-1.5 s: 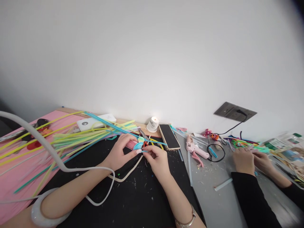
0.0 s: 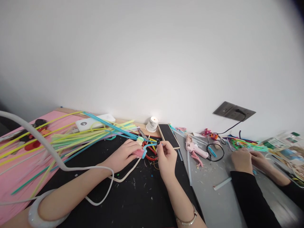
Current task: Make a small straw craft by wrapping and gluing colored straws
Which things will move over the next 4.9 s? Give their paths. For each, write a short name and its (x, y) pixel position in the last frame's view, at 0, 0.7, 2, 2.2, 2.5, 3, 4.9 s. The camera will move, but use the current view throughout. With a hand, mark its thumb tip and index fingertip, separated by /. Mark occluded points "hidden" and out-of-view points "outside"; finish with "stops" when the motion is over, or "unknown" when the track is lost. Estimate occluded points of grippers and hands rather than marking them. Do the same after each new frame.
pink straw bundle with blue coil: (140, 152) (130, 139) (132, 141) (131, 141) (132, 141) (136, 147) (134, 141)
left hand: (139, 154)/(144, 152) (134, 139)/(133, 143) (135, 140)/(136, 136) (134, 142)/(135, 135) (134, 143)/(135, 137) (137, 147)/(141, 143) (136, 143)/(136, 140)
right hand: (159, 143)/(157, 148) (156, 144)/(157, 153) (144, 151)/(141, 154) (142, 151)/(140, 157) (143, 150)/(140, 158) (145, 152)/(142, 156) (156, 142)/(157, 143)

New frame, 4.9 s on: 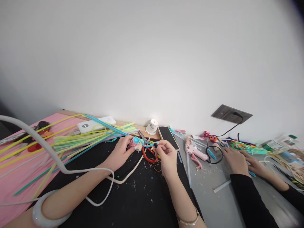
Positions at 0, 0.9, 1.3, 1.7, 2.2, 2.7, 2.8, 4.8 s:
pink straw bundle with blue coil: (134, 143) (134, 143) (134, 142) (134, 142) (135, 143) (134, 143) (134, 142) (128, 139)
pink hot glue gun: (195, 151) (192, 148) (193, 137) (180, 139) (161, 143) (158, 146) (158, 146) hidden
left hand: (136, 145)/(136, 141) (136, 143)/(134, 136) (135, 142)/(132, 137) (136, 141)/(133, 139) (134, 141)/(137, 137) (133, 139)/(136, 133) (132, 138)/(135, 133) (126, 133)/(130, 131)
right hand: (156, 144)/(157, 144) (195, 153)/(195, 146) (191, 142)/(192, 138) unknown

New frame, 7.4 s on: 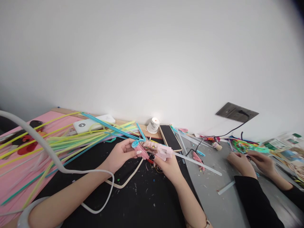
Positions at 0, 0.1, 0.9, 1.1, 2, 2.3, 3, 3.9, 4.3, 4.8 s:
pink straw bundle with blue coil: (140, 149) (139, 149) (138, 148) (139, 148) (139, 150) (137, 152) (134, 151) (132, 147) stops
pink hot glue gun: (158, 149) (158, 149) (157, 151) (158, 151) (158, 151) (155, 152) (155, 151) (155, 152) stops
left hand: (141, 152)/(140, 146) (142, 152)/(140, 146) (141, 150)/(139, 145) (141, 150)/(139, 145) (141, 149)/(138, 146) (140, 149)/(135, 146) (137, 149)/(129, 148) (137, 148)/(128, 148) (134, 149)/(127, 148) (133, 148)/(126, 148)
right hand: (153, 156)/(150, 145) (153, 156)/(150, 146) (152, 159)/(147, 149) (153, 157)/(149, 146) (152, 157)/(148, 147) (152, 158)/(147, 151) (152, 158)/(148, 151) (153, 158)/(149, 154) (152, 158)/(150, 156) (151, 158)/(153, 161)

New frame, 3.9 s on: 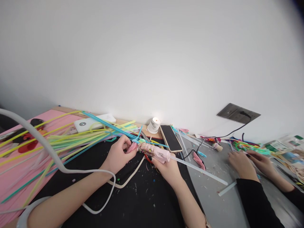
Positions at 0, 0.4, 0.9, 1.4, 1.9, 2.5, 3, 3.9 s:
pink straw bundle with blue coil: (133, 147) (131, 147) (130, 147) (130, 147) (131, 147) (129, 145) (128, 142) (132, 142)
pink hot glue gun: (155, 152) (154, 152) (154, 153) (153, 154) (153, 153) (153, 152) (174, 142) (192, 151)
left hand: (137, 148)/(129, 148) (135, 149)/(127, 148) (134, 148)/(127, 148) (131, 148)/(126, 148) (131, 149)/(127, 148) (133, 147)/(126, 147) (134, 145)/(126, 143) (137, 145)/(130, 142)
right hand: (153, 158)/(149, 154) (153, 158)/(150, 156) (152, 158)/(154, 161) (151, 159)/(154, 161) (151, 159)/(155, 162) (152, 158)/(155, 160) (170, 144)/(170, 141) (195, 153)/(198, 146)

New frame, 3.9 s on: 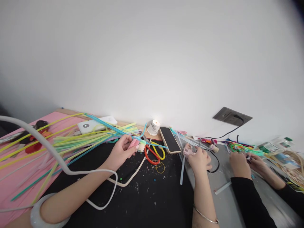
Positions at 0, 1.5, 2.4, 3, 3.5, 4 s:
pink straw bundle with blue coil: (134, 143) (139, 144) (137, 149) (141, 157) (143, 164) (145, 165)
pink hot glue gun: (190, 151) (194, 157) stops
left hand: (139, 145)/(132, 143) (141, 143)/(139, 147) (142, 150)/(137, 152) (145, 160)/(139, 162) (145, 167)/(144, 166) (147, 163)/(147, 169)
right hand: (193, 154)/(195, 147) (161, 151)/(161, 150) (158, 154)/(161, 157) (160, 152)/(163, 156) stops

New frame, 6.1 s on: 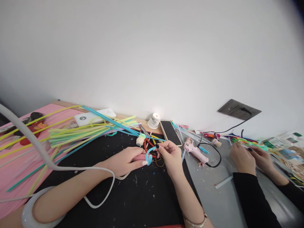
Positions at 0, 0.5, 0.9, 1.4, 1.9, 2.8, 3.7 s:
pink straw bundle with blue coil: (143, 158) (142, 158) (142, 157) (141, 155) (141, 154) (141, 151) (139, 146)
left hand: (147, 161)/(140, 163) (146, 164)/(138, 162) (147, 162)/(137, 162) (146, 159)/(136, 160) (146, 158)/(135, 160) (145, 155)/(140, 158) (142, 149)/(141, 150)
right hand: (157, 145)/(159, 147) (156, 146)/(157, 148) (157, 145)/(159, 147) (159, 145)/(160, 147) (161, 144)/(161, 147) (158, 144)/(160, 147) (152, 148)/(154, 152)

